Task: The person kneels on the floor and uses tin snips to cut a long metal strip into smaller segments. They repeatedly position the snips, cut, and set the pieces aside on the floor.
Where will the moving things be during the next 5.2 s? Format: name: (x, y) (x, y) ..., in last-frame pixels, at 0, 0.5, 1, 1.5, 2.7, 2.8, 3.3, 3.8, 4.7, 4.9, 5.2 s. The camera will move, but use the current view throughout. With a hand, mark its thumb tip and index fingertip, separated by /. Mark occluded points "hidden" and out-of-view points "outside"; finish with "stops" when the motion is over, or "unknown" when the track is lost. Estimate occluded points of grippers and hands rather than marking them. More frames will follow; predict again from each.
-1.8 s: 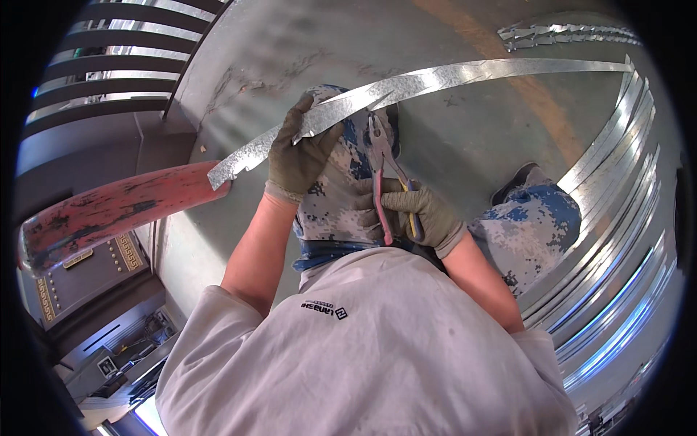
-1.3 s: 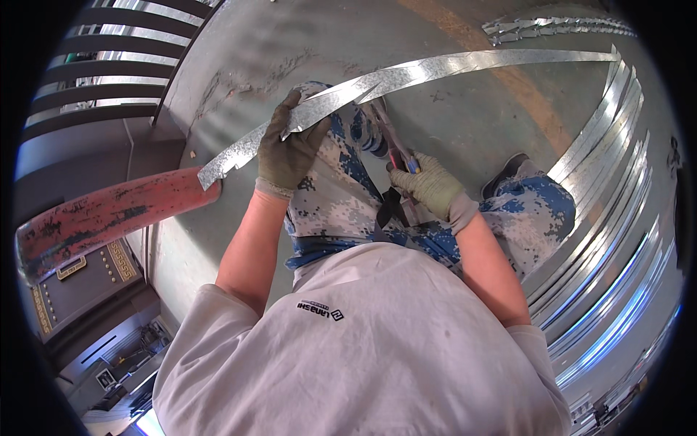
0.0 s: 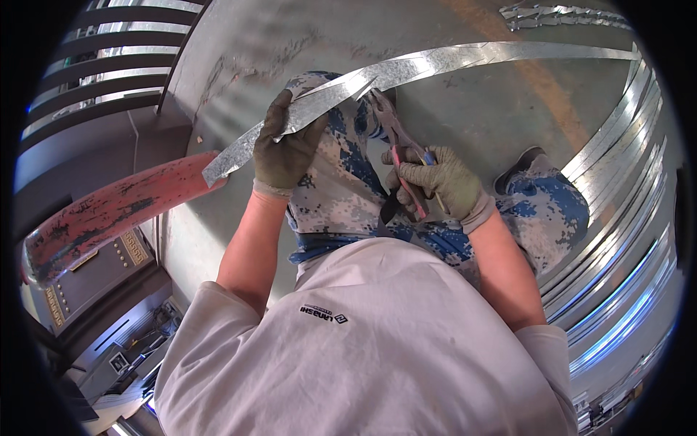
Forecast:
long galvanized metal strip: (405, 69) (406, 67) (403, 68) (363, 85) (332, 104) (332, 101) (343, 100) (340, 101) (360, 93) (368, 89) (370, 88)
pliers with pink and yellow-blue handles: (396, 135) (392, 138) (407, 146) (460, 65) (404, 94) (397, 124) (373, 151) (369, 147) (362, 150) (356, 154) (355, 157)
left hand: (271, 114)/(288, 92) (267, 116)/(285, 91) (269, 102)/(295, 86) (225, 136)/(248, 115) (251, 113)/(282, 97) (251, 112)/(280, 99) (250, 115)/(275, 110) (252, 117)/(273, 110) (252, 114)/(273, 116) (249, 117)/(268, 118) (252, 119)/(265, 118)
right hand: (401, 168)/(391, 164) (403, 171)/(379, 163) (405, 173)/(395, 157) (446, 83)/(433, 64) (394, 125)/(385, 112) (391, 158)/(386, 144) (372, 189)/(377, 179) (364, 183)/(373, 170) (359, 186)/(357, 186) (358, 190)/(353, 187) (366, 190)/(339, 189)

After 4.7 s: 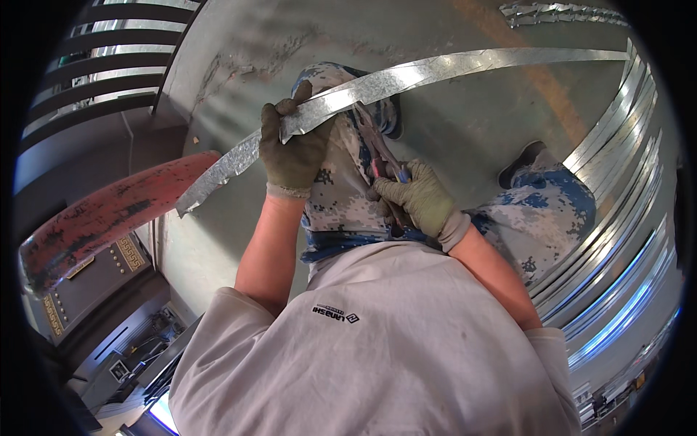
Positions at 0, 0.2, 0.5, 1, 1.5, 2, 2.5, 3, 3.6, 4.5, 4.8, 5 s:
long galvanized metal strip: (376, 86) (383, 82) (385, 81) (387, 75) (380, 78) (381, 79) (381, 80) (383, 82) (387, 78) (349, 87) (337, 95) (326, 97)
pliers with pink and yellow-blue handles: (377, 145) (372, 149) (372, 151) (384, 153) (397, 141) (399, 134) (398, 130) (397, 138) (390, 142) (441, 57) (432, 60) (427, 64)
left hand: (262, 107)/(285, 108) (258, 110)/(279, 111) (262, 113)/(277, 110) (262, 108)/(276, 107) (270, 102)/(279, 114) (258, 108)/(279, 106) (259, 109)/(277, 113) (261, 118)/(272, 120) (261, 113)/(273, 120) (224, 157)/(265, 107) (259, 115)/(292, 79) (279, 88)/(310, 67)
right hand: (375, 181)/(372, 182) (376, 186)/(369, 182) (386, 185)/(356, 185) (389, 190)/(374, 183) (394, 182)/(395, 176) (399, 174)/(403, 165) (400, 168)/(403, 162) (403, 171)/(394, 164) (397, 178)/(381, 165) (432, 67)/(415, 53) (422, 73)/(405, 58) (415, 87)/(400, 72)

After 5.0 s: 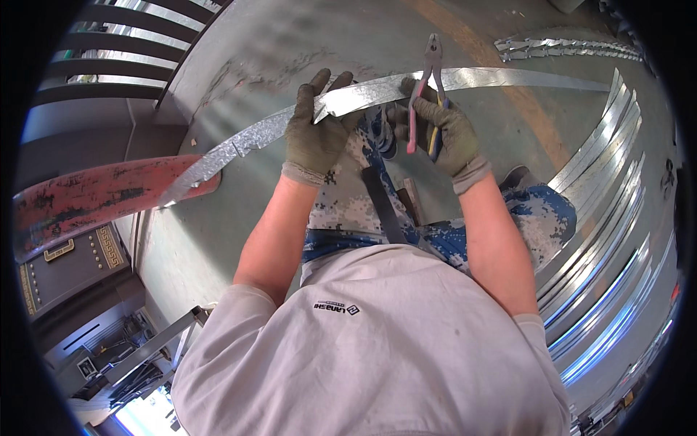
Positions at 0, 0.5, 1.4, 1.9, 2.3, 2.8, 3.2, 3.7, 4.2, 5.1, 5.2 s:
long galvanized metal strip: (340, 102) (353, 89) (356, 90) (360, 88) (367, 88) (373, 83) (372, 82) (357, 84) stops
pliers with pink and yellow-blue handles: (430, 83) (400, 145) (391, 135) (391, 135) (389, 139) (391, 137) (391, 142) (396, 147) (409, 137) (409, 129) (409, 130)
left hand: (299, 88)/(328, 74) (292, 85)/(317, 71) (292, 88)/(317, 75) (294, 88)/(315, 75) (292, 90)/(312, 78) (287, 85)/(307, 79) (289, 86)/(305, 78) (295, 83)/(313, 79) stops
right hand: (419, 101)/(406, 89) (395, 178)/(395, 171) (386, 165)/(395, 150) (383, 166)/(389, 165) (387, 168)/(377, 164) (403, 164)/(375, 165) (406, 157)/(370, 160) (397, 174)/(377, 167) (402, 170)/(401, 161) (405, 158)/(405, 154) (406, 158)/(406, 153)

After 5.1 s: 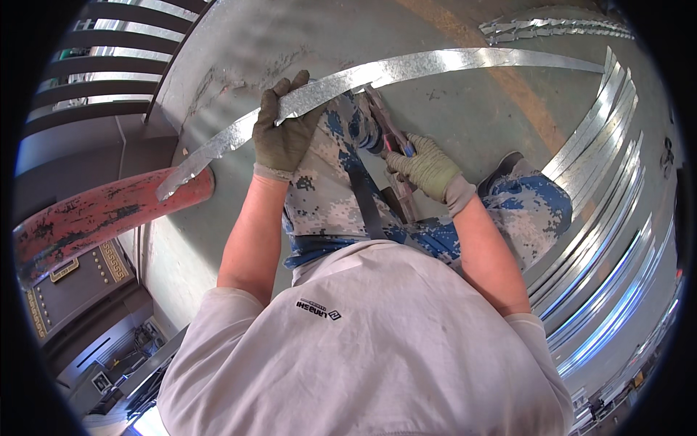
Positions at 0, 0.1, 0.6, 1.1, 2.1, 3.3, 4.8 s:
long galvanized metal strip: (327, 87) (328, 86) (329, 88) (332, 86) (316, 92) (261, 125) (271, 129)
pliers with pink and yellow-blue handles: (388, 125) (388, 126) (389, 126) (388, 127) (389, 140) (407, 67) (328, 166)
left hand: (262, 95)/(281, 87) (262, 94)/(281, 87) (262, 95)/(280, 86) (261, 100)/(271, 106) (252, 106)/(262, 102) (204, 159)/(234, 118) (258, 114)/(275, 102)
right hand: (386, 156)/(387, 150) (386, 156)/(387, 150) (386, 155)/(386, 151) (386, 160)/(381, 156) (391, 163)/(380, 151) (398, 80)/(388, 68) (331, 192)/(317, 185)

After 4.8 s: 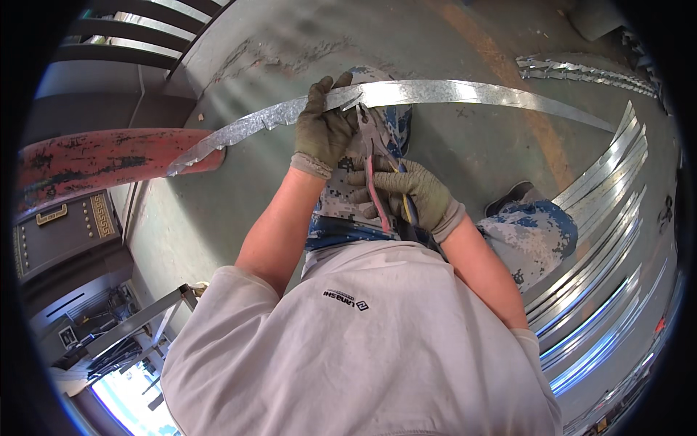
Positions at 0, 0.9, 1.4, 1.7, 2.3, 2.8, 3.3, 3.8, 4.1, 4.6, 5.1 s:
long galvanized metal strip: (318, 105) (329, 99) (338, 97) (337, 98) (342, 100) (347, 100) (353, 99) (352, 97) (344, 100) stops
pliers with pink and yellow-blue handles: (376, 152) (375, 150) (419, 144) (423, 142) (419, 139) (416, 143) (417, 145) (421, 145) (415, 148) (430, 145) (430, 140)
left hand: (310, 86)/(329, 80) (311, 86)/(328, 80) (310, 87)/(329, 78) (308, 88)/(328, 79) (304, 90)/(326, 81) (303, 92)/(321, 82) stops
right hand: (376, 177)/(359, 167) (370, 181)/(366, 173) (410, 175)/(410, 167) (414, 172)/(415, 167) (408, 169)/(411, 170) (407, 171)/(401, 167) (425, 171)/(399, 164) (433, 172)/(401, 159) (417, 177)/(391, 165) (422, 177)/(423, 172) (422, 170)/(424, 170)

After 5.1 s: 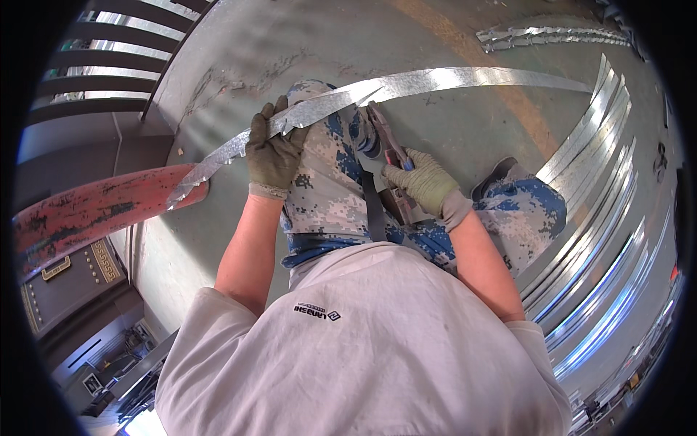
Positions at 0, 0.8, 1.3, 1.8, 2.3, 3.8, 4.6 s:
long galvanized metal strip: (294, 117) (294, 116) (295, 116) (297, 118) (301, 116) (296, 114) (278, 119)
pliers with pink and yellow-blue handles: (389, 140) (389, 138) (389, 140) (390, 143) (387, 144) (386, 141) (435, 119)
right hand: (385, 171)/(388, 170) (384, 170)/(388, 165) (385, 170)/(389, 166) (386, 168)/(386, 168) (392, 169)/(375, 167) (392, 161)/(371, 161) (426, 127)/(416, 113)

